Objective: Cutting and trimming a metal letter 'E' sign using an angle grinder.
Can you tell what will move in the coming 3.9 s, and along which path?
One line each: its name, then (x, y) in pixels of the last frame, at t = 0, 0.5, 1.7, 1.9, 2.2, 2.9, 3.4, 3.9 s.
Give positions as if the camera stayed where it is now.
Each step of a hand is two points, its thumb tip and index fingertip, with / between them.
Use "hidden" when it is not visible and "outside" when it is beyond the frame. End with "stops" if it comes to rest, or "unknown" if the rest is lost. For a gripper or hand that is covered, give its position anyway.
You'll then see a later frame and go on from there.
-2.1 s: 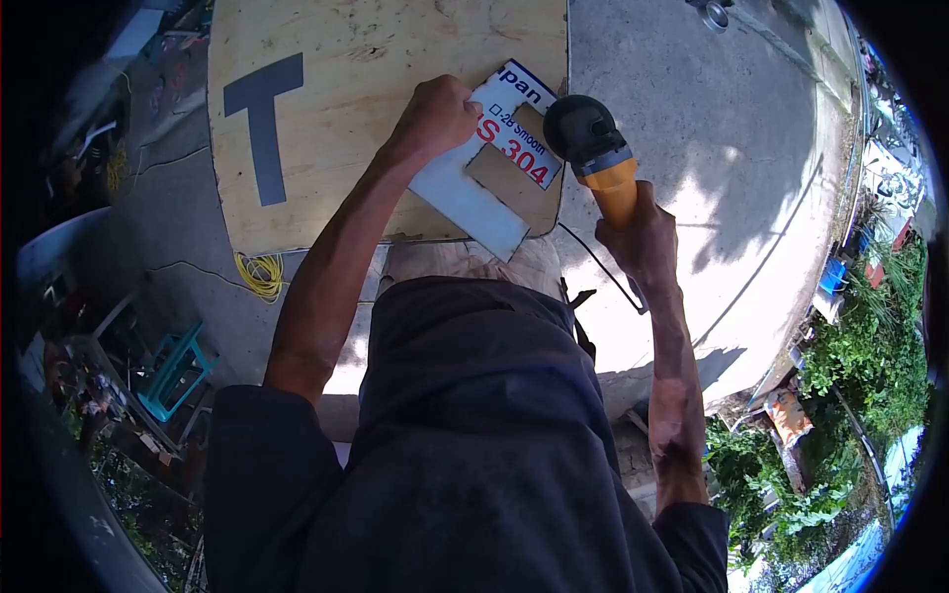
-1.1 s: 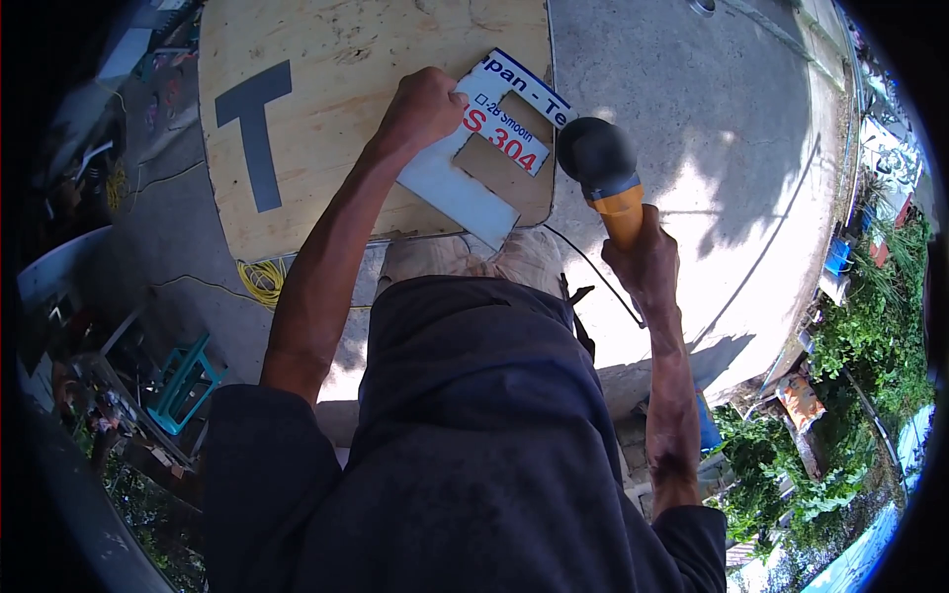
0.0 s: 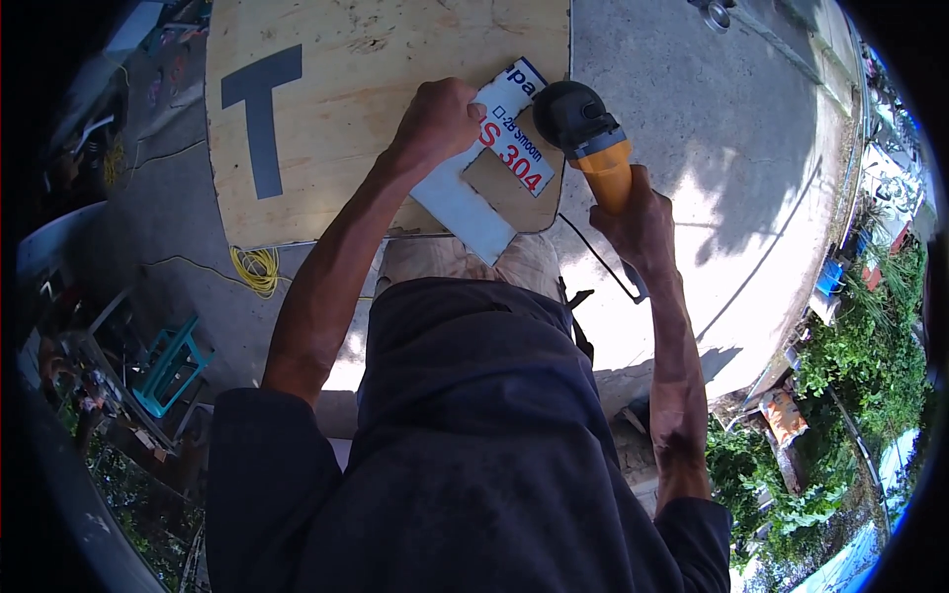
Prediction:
metal letter E with printed white film: (492, 142) (493, 142) (491, 128) stops
orange and black angle grinder: (601, 156) (617, 197) (666, 265) (664, 265) (660, 264) (666, 262) (668, 265) (677, 263)
left hand: (480, 106)/(473, 109) (481, 105)/(473, 108) (505, 172)/(516, 126) (506, 176)/(516, 126) (496, 191)/(502, 141) (474, 187)/(485, 159) (493, 139)/(450, 103) (494, 146)/(454, 111)
right hand: (599, 212)/(621, 176) (611, 245)/(633, 215) (636, 295)/(656, 280) (635, 294)/(654, 279) (631, 293)/(650, 278) (633, 290)/(647, 275) (639, 294)/(653, 278) (653, 293)/(660, 276)

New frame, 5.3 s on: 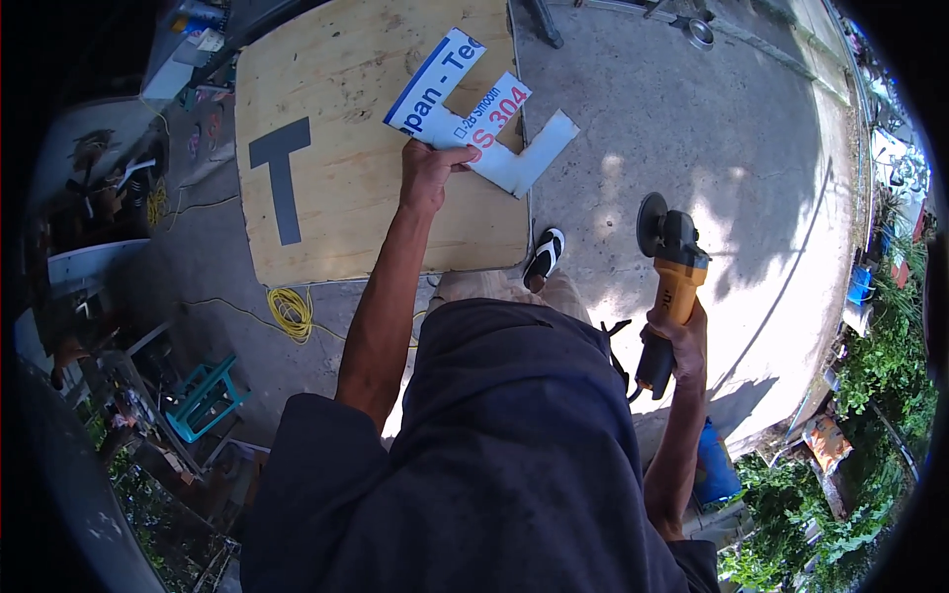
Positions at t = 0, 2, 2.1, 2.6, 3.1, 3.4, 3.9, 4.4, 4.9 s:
metal letter E with printed white film: (477, 133) (492, 139) stops
orange and black angle grinder: (679, 276) (570, 219) (571, 216) (571, 214) (574, 216) (578, 219) (577, 217) (593, 219) (573, 203)
left hand: (473, 145)/(461, 123) (477, 141)/(478, 138) (478, 141)/(478, 139) (480, 145)/(478, 142) (482, 145)/(480, 141) (482, 145)/(480, 143) (481, 145)/(480, 143) (471, 144)/(469, 141) (474, 145)/(471, 142)
right hand: (654, 312)/(662, 293) (546, 262)/(572, 242) (543, 261)/(573, 244) (544, 263)/(571, 244) (549, 264)/(582, 245) (550, 267)/(585, 249) (551, 265)/(584, 248) (569, 269)/(602, 247) (557, 254)/(588, 226)

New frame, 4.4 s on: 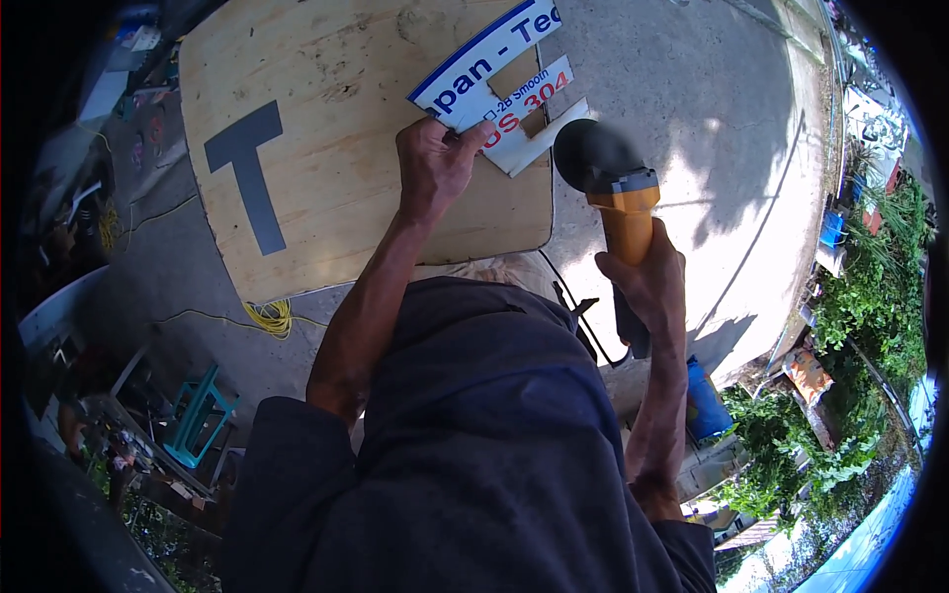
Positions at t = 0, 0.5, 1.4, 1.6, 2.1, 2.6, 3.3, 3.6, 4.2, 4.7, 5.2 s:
metal letter E with printed white film: (507, 116) (519, 118) (520, 117) (521, 117) (520, 119) (519, 118) (516, 121) (515, 118) (526, 115) stops
orange and black angle grinder: (624, 205) (600, 186) (600, 178) (599, 181) (600, 184) (606, 193) (602, 195) (608, 202) (602, 189) stops
left hand: (492, 124)/(486, 119) (499, 126)/(492, 122) (502, 128)/(494, 121) (502, 129)/(494, 121) (503, 130)/(496, 122) (500, 126)/(490, 119) (497, 124)/(490, 118) (497, 124)/(490, 119) (509, 124)/(501, 118) stops
right hand: (604, 257)/(631, 232) (588, 240)/(616, 209) (583, 234)/(612, 209) (583, 235)/(612, 208) (582, 238)/(612, 212) (585, 246)/(613, 222) (583, 251)/(597, 225) (589, 259)/(608, 232) (595, 242)/(621, 208) (592, 240)/(619, 211) (588, 244)/(618, 218)

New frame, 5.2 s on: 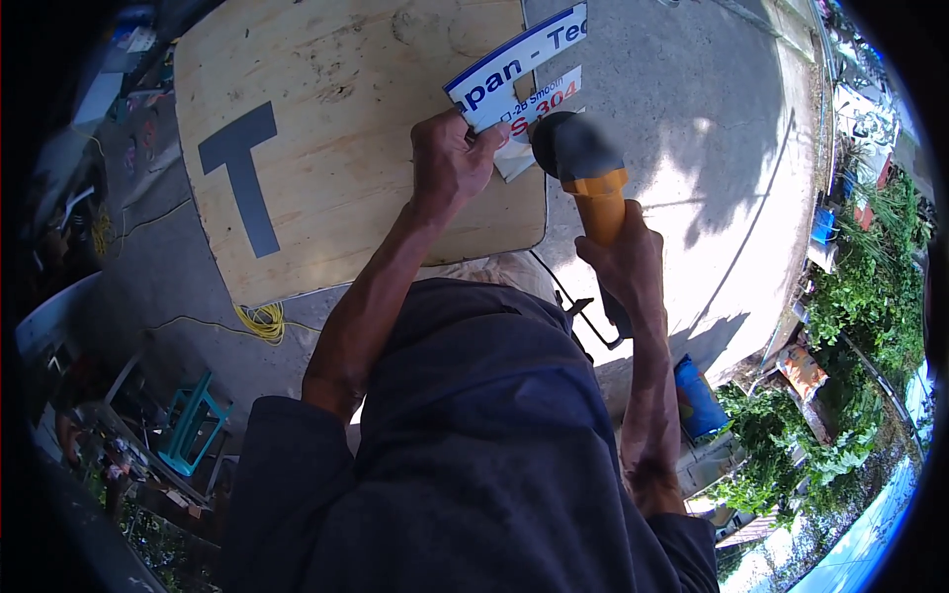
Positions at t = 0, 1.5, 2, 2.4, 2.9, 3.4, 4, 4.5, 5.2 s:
metal letter E with printed white film: (522, 119) (523, 123) (486, 119) (463, 119) (465, 116) (475, 111) (500, 103) (494, 114) (490, 118)
orange and black angle grinder: (598, 188) (602, 186) (648, 222) (665, 256) (672, 260) (665, 237) (611, 164) (597, 163) (587, 164)
left hand: (503, 125)/(497, 121) (507, 132)/(500, 125) (466, 119)/(461, 106) (447, 114)/(431, 108) (429, 97)/(428, 100) (429, 79)/(430, 77) (460, 82)/(453, 86) (462, 93)/(453, 93) (460, 96)/(454, 95)
right hand: (584, 241)/(612, 216) (583, 239)/(612, 212) (613, 262)/(632, 241) (634, 284)/(644, 274) (644, 292)/(651, 277) (638, 276)/(650, 254) (583, 226)/(611, 190) (566, 226)/(597, 189) (561, 229)/(589, 193)

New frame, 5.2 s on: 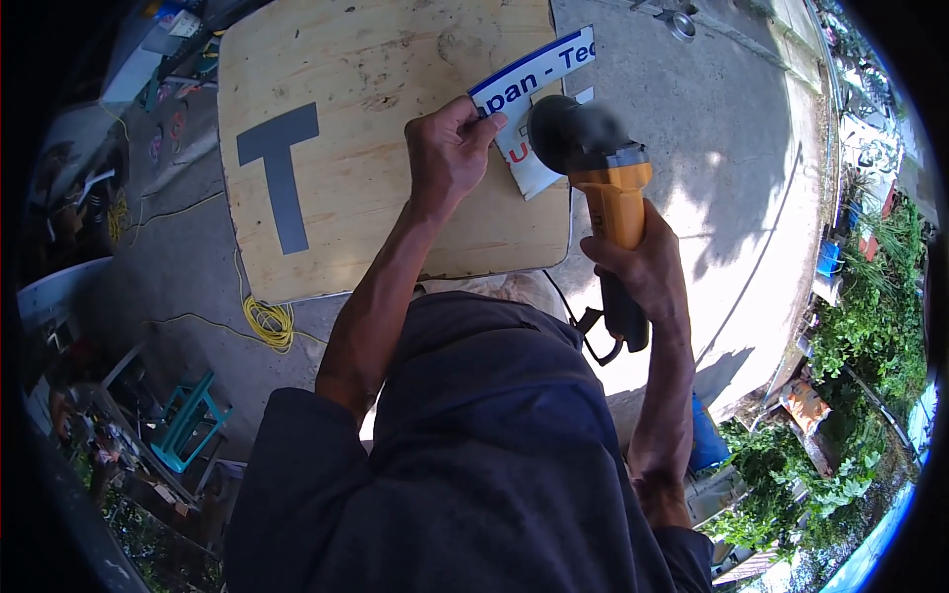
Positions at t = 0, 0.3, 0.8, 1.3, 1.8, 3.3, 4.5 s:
metal letter E with printed white film: (526, 138) (527, 139) (527, 142) (530, 143) (530, 145) (531, 144) (545, 143)
orange and black angle grinder: (612, 185) (616, 183) (613, 181) (615, 186) (612, 194) (614, 180) (633, 177)
left hand: (501, 115)/(494, 115) (502, 116)/(494, 117) (507, 115)/(499, 115) (507, 117)/(500, 117) (507, 120)/(499, 122) (510, 116)/(502, 118) (524, 123)/(512, 127)
right hand: (588, 243)/(613, 213) (589, 242)/(615, 212) (587, 239)/(612, 209) (590, 242)/(613, 215) (589, 247)/(614, 220) (588, 235)/(615, 211) (609, 232)/(638, 208)

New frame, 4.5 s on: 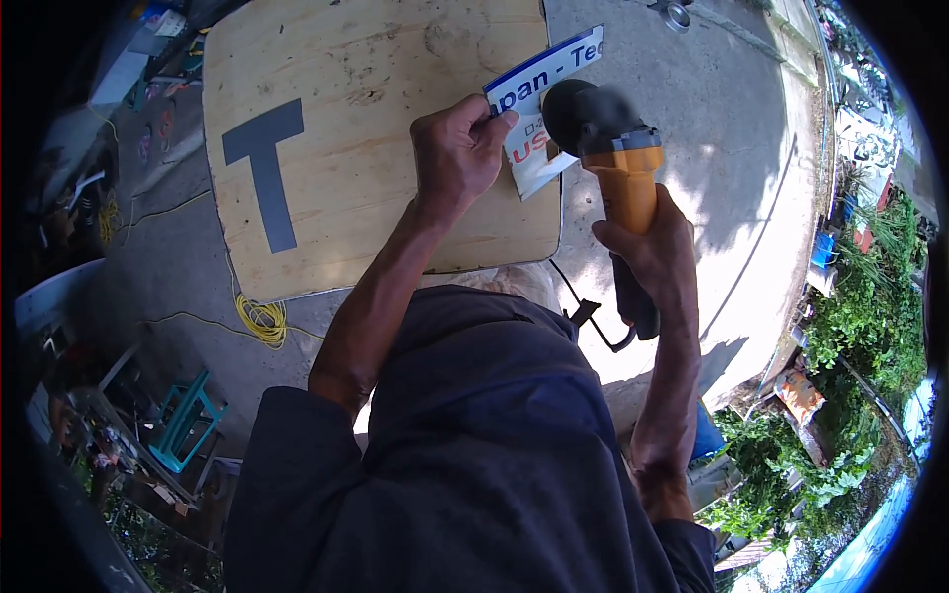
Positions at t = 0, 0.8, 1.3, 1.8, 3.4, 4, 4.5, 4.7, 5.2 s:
metal letter E with printed white film: (534, 135) (536, 131) (536, 135) (515, 123) (492, 126) stops
orange and black angle grinder: (624, 169) (631, 168) (636, 170) (673, 201) (673, 246) (673, 247) (674, 251) (675, 253) (672, 263)
left hand: (512, 115)/(500, 119) (515, 113)/(503, 116) (512, 115)/(502, 116) (473, 84)/(476, 86) (471, 89)/(446, 83) (466, 75)/(416, 83) (460, 90)/(408, 83) (490, 136)/(473, 89) (512, 162)/(494, 111)
right hand: (600, 225)/(630, 201) (606, 227)/(618, 200) (607, 233)/(626, 205) (645, 253)/(655, 227) (645, 284)/(652, 272) (647, 283)/(653, 272) (648, 282)/(654, 275) (647, 284)/(655, 277) (643, 294)/(650, 285)

